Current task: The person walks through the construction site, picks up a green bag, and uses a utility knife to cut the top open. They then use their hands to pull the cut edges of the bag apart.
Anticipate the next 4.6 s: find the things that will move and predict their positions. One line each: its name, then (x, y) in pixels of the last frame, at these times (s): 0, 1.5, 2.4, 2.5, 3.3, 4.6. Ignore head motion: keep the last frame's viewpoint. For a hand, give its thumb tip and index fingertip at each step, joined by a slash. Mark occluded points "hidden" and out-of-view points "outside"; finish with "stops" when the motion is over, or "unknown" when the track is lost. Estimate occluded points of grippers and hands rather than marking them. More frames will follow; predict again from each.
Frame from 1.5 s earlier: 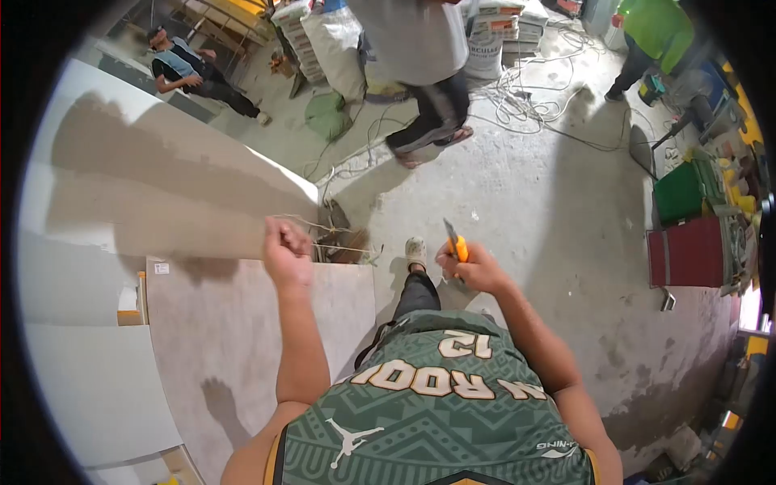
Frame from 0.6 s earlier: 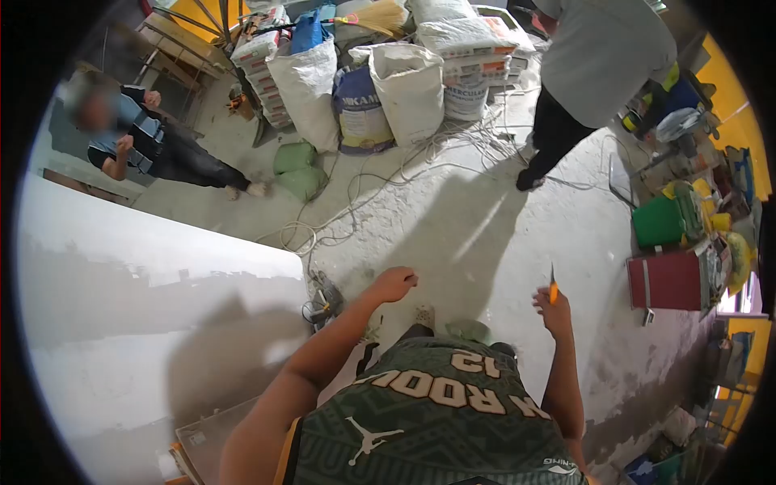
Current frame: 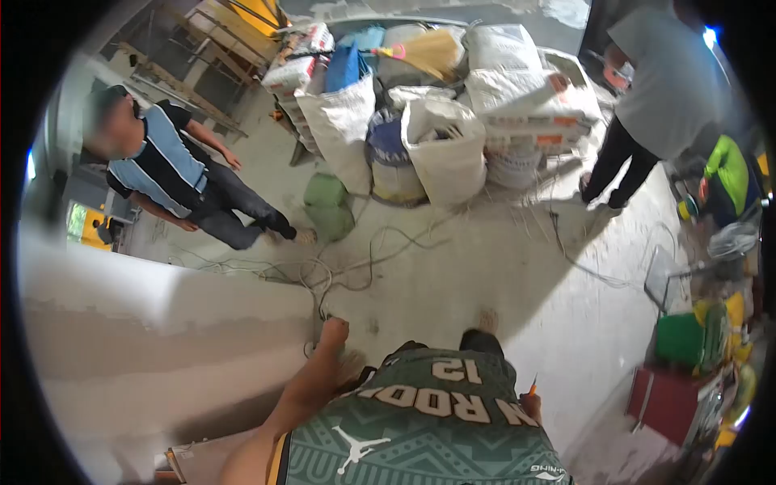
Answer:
orange utility knife: (533, 388) (450, 86) (409, 84) (388, 87) (325, 145) (325, 173)
left hand: (346, 320)/(343, 324) (341, 3)/(343, 5) (326, 181)/(324, 186) (285, 249)/(287, 256) (274, 268)/(282, 274) (262, 143)/(263, 145)
right hand: (524, 388)/(522, 392) (443, 90)/(442, 89) (403, 86)/(407, 87) (382, 88)/(388, 90) (319, 147)/(330, 147) (319, 175)/(325, 179)

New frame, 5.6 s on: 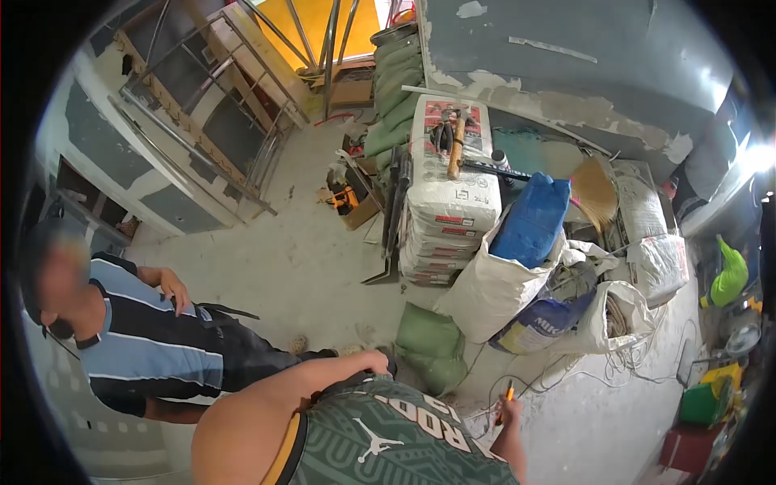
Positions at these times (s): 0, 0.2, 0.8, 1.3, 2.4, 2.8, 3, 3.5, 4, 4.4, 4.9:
orange utility knife: (509, 394) (523, 375) (411, 376) (426, 379) (370, 357) (420, 373) (453, 358) (463, 357) (409, 342) (401, 327) (403, 331)
green woven sack: (427, 332) (427, 332) (427, 332) (427, 332) (427, 332) (427, 332) (427, 332) (430, 332) (411, 326) (400, 317) (402, 314)
left hand: (390, 376)/(379, 367) (387, 362)/(375, 352) (357, 306)/(360, 311) (459, 29)/(481, 20) (356, 303)/(372, 286) (362, 303)/(379, 281) (366, 304)/(380, 283) (365, 302)/(378, 282) (361, 303)/(374, 283) (363, 299)/(374, 277) (400, 302)/(411, 290)
right hand: (499, 392)/(500, 394) (514, 370)/(514, 373) (402, 372)/(406, 379) (420, 373)/(421, 377) (368, 356)/(370, 364) (421, 368)/(419, 371) (451, 358)/(456, 362) (465, 350)/(460, 352) (411, 334)/(408, 335) (400, 317)/(396, 319) (405, 321)/(401, 326)

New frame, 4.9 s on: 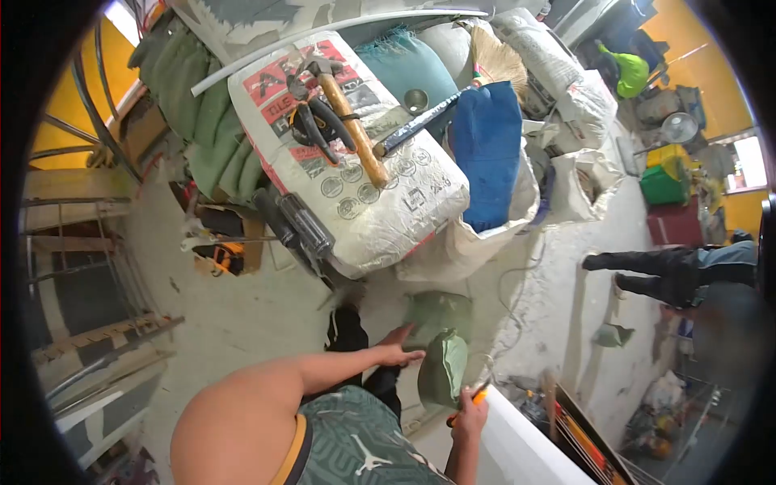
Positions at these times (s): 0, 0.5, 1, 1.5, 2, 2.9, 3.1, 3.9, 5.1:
orange utility knife: (477, 398) hidden hidden (670, 108) (683, 132) (549, 293) (557, 252) (649, 84) (731, 145)
green woven sack: (443, 370) outside (427, 329) (370, 123) (392, 79) (566, 108) (567, 62) (426, 68) (306, 69)
left hand: (420, 352)/(408, 322) (503, 440)/(510, 437) unknown

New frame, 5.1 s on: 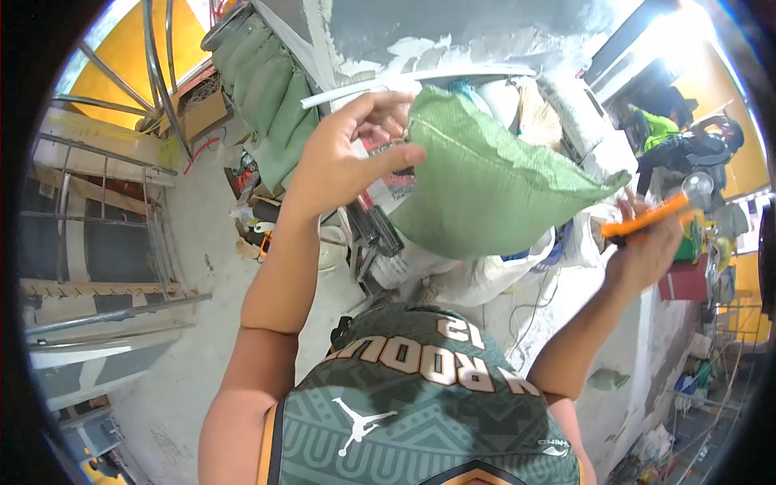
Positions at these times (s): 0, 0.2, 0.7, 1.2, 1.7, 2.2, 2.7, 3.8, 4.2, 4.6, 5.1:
orange utility knife: (655, 215) (620, 251) (506, 232) (471, 195) (398, 171) (353, 232) (452, 68) (364, 185) (392, 175) (536, 150) hidden
green woven sack: (483, 184) (474, 179) (456, 190) (430, 190) (435, 188) (458, 193) (458, 193) (457, 230) (451, 228) (450, 211) (475, 203)
left hand: (420, 146)/(408, 102) (406, 168)/(388, 119) (415, 152)/(393, 131) (377, 118)/(373, 117) (366, 110)/(355, 123) (202, 7)/outside (322, 178)/(322, 169) (372, 211)/(372, 191) (375, 210)/(379, 194) (367, 205)/(370, 184) (409, 165)/(388, 110)
right hand: (672, 215)/(657, 197) (634, 250)/(621, 222) (501, 240)/(491, 246) (476, 229)/(488, 191) (411, 192)/(409, 138) (384, 253)/(370, 213) (445, 110)/(468, 95) (380, 206)/(376, 182) (391, 188)/(399, 176) (528, 115)/(510, 126) unknown

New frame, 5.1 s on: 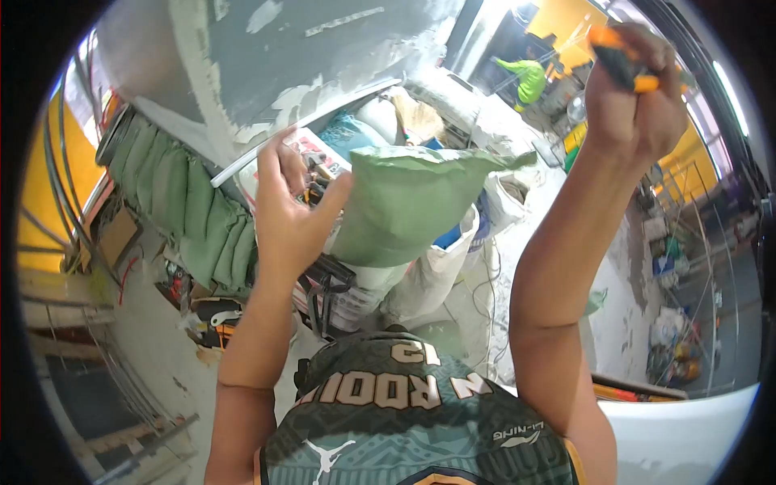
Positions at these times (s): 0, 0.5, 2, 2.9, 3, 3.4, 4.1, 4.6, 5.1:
orange utility knife: (637, 70) (656, 130) (543, 202) (494, 165) (498, 160) (480, 159) (544, 205) (591, 301) (708, 309)
green woven sack: (406, 202) (406, 202) (406, 202) (395, 200) (403, 199) (413, 205) (454, 220) (521, 300) (663, 296)
left hand: (352, 172)/(320, 136) outside (211, 144)/(210, 137) (289, 172)/(281, 122) (279, 177)/(266, 135) (368, 192)/(353, 149) (437, 177)/(436, 177) (524, 248)/(517, 243) (702, 258)/(699, 245)
right hand: (675, 56)/(674, 64) (675, 99)/(673, 94) (531, 186)/(528, 181) (494, 177)/(497, 162) (492, 169)/(494, 158) (474, 167)/(479, 152) (537, 190)/(530, 197) (591, 291)/(581, 297) (710, 303)/(705, 307)

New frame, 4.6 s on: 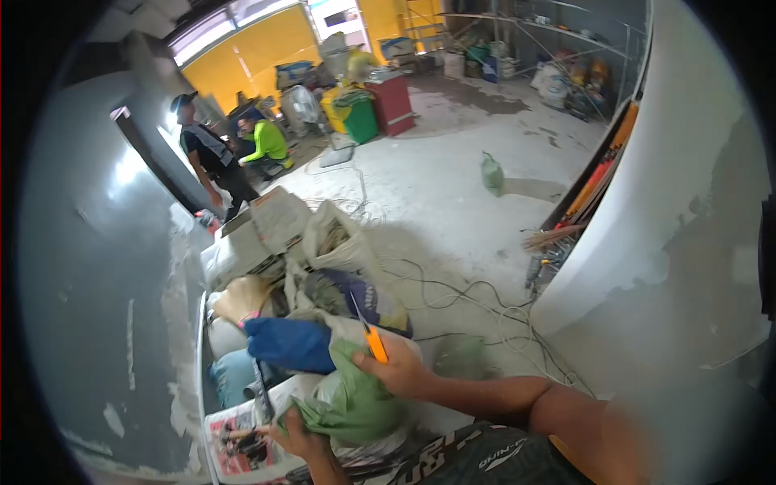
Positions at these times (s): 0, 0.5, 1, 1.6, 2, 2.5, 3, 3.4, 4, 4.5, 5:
orange utility knife: (375, 342) (524, 61) (553, 249) (545, 326) (485, 351) (531, 402) (519, 388) (534, 443) outside outside hidden
green woven sack: (352, 400) (499, 120) (492, 192) (492, 192) (492, 192) (492, 192) (492, 192) (492, 192) (492, 192) hidden hidden
left hand: (283, 404)/(284, 398) (448, 55)/(433, 55) (498, 233)/(485, 219) (434, 360)/(427, 359) (389, 362)/(387, 355) (380, 379)/(377, 371) (418, 375)/(416, 364) (445, 401)/(443, 396) (517, 471)/(508, 473) (609, 471)/(601, 468) (661, 478)/(658, 475)
right hand: (354, 351)/(365, 352) (516, 57)/(520, 65) (547, 248)/(549, 253) (535, 326)/(544, 327) (480, 351)/(492, 351) (525, 390)/(528, 405) (515, 379)/(520, 395) (532, 446)/(534, 450) outside outside unknown

